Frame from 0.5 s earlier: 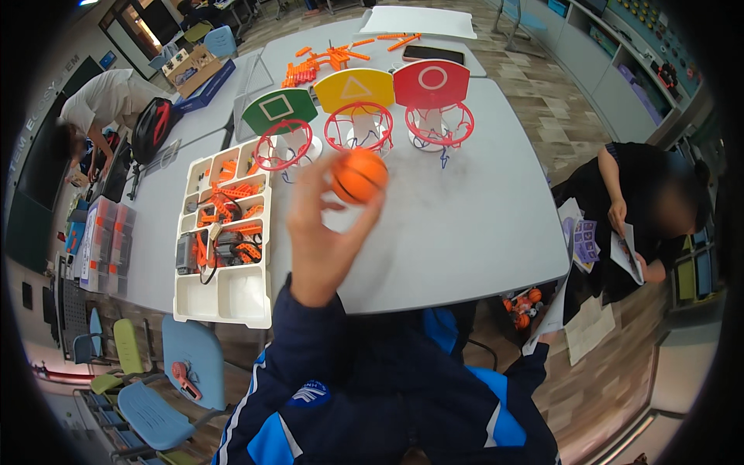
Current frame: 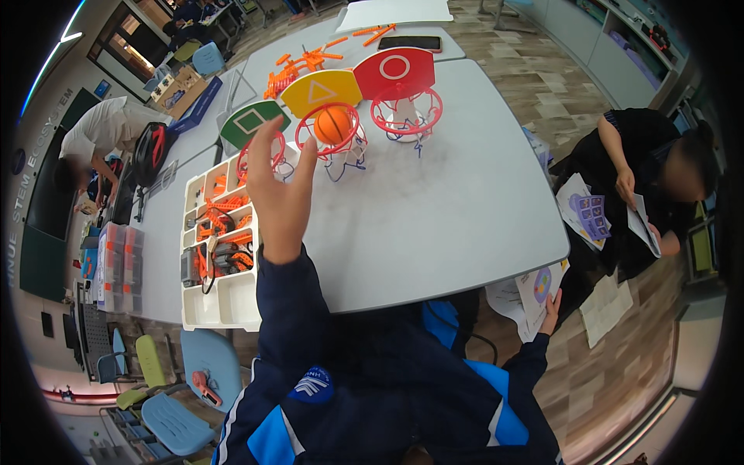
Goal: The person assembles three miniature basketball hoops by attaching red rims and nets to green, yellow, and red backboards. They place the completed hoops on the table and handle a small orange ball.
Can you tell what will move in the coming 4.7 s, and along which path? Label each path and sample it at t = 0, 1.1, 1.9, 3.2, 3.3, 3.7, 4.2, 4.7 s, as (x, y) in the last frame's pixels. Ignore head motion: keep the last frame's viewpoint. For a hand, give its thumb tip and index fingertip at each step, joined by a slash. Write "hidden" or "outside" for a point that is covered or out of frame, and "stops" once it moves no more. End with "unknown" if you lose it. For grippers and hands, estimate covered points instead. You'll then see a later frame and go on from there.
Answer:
small orange basketball: (332, 124) (429, 137) (340, 222) (278, 111) (298, 120) (292, 96) (306, 100) (266, 76)
orange and white controller box: hidden hidden hidden (342, 92) (343, 92) (328, 94) (324, 79) (319, 58)
blue-handled pliers: hidden hidden hidden (377, 90) (376, 89) (361, 82) (353, 87) (344, 62)
small orange building block: hidden hidden hidden (299, 90) (299, 90) (298, 84) (296, 77) (294, 76)
left hand: (312, 147)/(284, 125) (442, 160)/(425, 130) (354, 237)/(330, 205) (276, 124)/(290, 101) (296, 130)/(310, 108) (291, 108)/(304, 81) (302, 111)/(314, 85) (268, 89)/(275, 67)
right hand: (551, 294)/(557, 287) (577, 263)/(587, 258) (382, 235)/(378, 199) (385, 111)/(359, 110) (380, 112)/(356, 109) (361, 108)/(339, 98) (345, 106)/(330, 78) (333, 79)/(328, 53)

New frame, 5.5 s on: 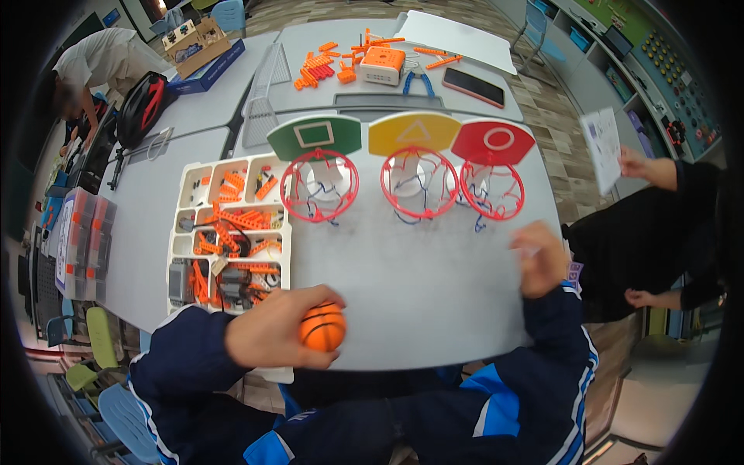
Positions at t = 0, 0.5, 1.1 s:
small orange basketball: (322, 328) (388, 243) (374, 240)
left hand: (335, 358)/(339, 310) (405, 244)/(385, 210) (393, 236)/(373, 187)
right hand: (517, 242)/(513, 229) (402, 234)/(416, 199) (395, 244)/(406, 207)

